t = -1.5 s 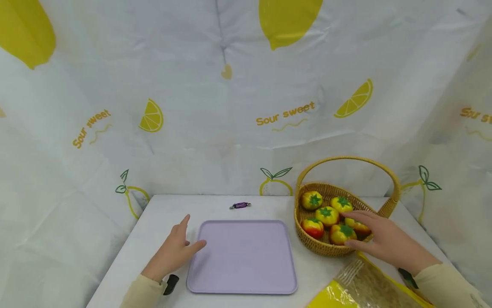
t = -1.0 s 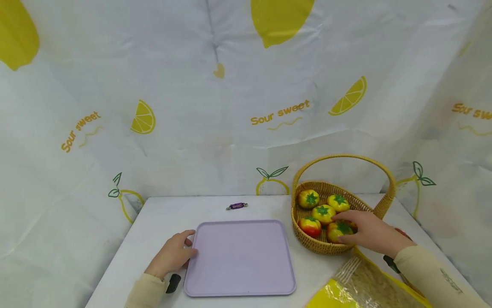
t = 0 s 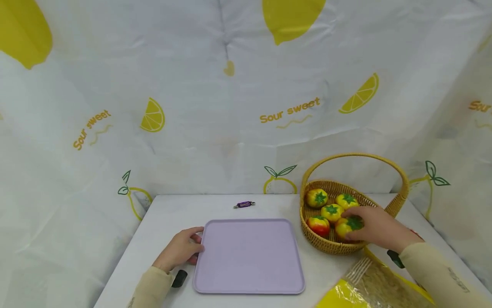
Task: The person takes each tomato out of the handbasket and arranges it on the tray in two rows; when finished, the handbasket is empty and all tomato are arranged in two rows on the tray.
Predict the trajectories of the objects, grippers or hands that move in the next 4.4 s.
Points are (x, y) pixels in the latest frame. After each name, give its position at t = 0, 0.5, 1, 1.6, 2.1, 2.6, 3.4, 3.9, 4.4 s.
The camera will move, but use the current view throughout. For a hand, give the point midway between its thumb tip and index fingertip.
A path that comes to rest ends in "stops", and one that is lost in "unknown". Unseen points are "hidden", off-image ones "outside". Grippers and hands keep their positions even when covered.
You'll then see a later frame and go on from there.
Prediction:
yellow-red tomato: (348, 228) (322, 217) (262, 224) (222, 229) (216, 232) (216, 232) (217, 236) stops
right hand: (349, 229) (320, 218) (262, 224) (222, 230) (216, 233) (216, 232) (269, 228) (351, 220) (367, 220)

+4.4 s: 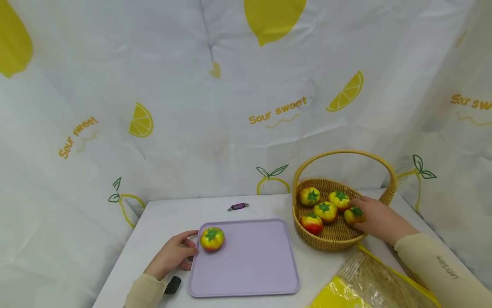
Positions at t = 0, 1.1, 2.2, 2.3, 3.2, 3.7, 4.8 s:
yellow-red tomato: (356, 217) (354, 217) (305, 212) (295, 215) (239, 234) stops
right hand: (359, 216) (359, 218) (305, 214) (296, 216) (241, 237) (240, 238) (246, 235)

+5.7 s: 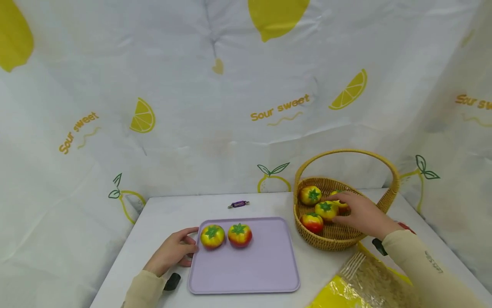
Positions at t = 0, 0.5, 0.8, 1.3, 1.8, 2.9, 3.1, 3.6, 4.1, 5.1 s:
yellow-red tomato: (326, 210) (326, 210) (327, 210) (327, 211) (328, 211) (290, 215) (281, 220) (272, 230) stops
right hand: (335, 212) (331, 212) (330, 213) (333, 214) (334, 214) (296, 216) (287, 223) (277, 234) stops

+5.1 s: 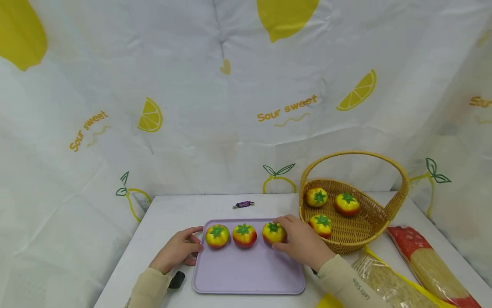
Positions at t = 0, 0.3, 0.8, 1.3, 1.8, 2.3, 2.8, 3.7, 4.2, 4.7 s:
yellow-red tomato: (347, 204) (347, 204) (348, 204) (345, 203) (345, 203) (344, 203) (343, 203) (288, 227) (235, 249) (221, 261)
right hand: (279, 236) (298, 225) (346, 197) (351, 199) (351, 201) (349, 203) (347, 204) (290, 229) (235, 252) (220, 265)

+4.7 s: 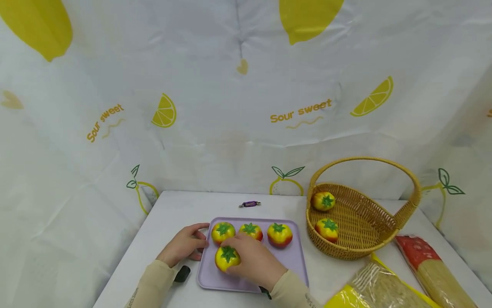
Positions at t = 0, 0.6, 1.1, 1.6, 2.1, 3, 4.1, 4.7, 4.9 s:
yellow-red tomato: (228, 258) (221, 263) stops
right hand: (227, 262) (221, 266) (219, 266) (221, 262) (277, 241) (336, 228) (330, 232) (335, 225) (333, 221)

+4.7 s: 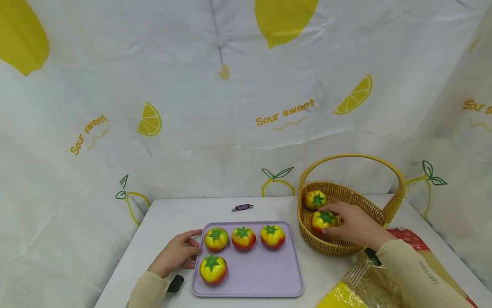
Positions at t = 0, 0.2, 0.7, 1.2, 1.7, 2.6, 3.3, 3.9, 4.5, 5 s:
yellow-red tomato: (324, 222) (322, 219) (297, 225) (260, 249) (243, 267) (243, 269) (245, 273) stops
right hand: (326, 223) (324, 219) (298, 226) (261, 251) (242, 269) (242, 271) (266, 252) (312, 211) (323, 199) (322, 199)

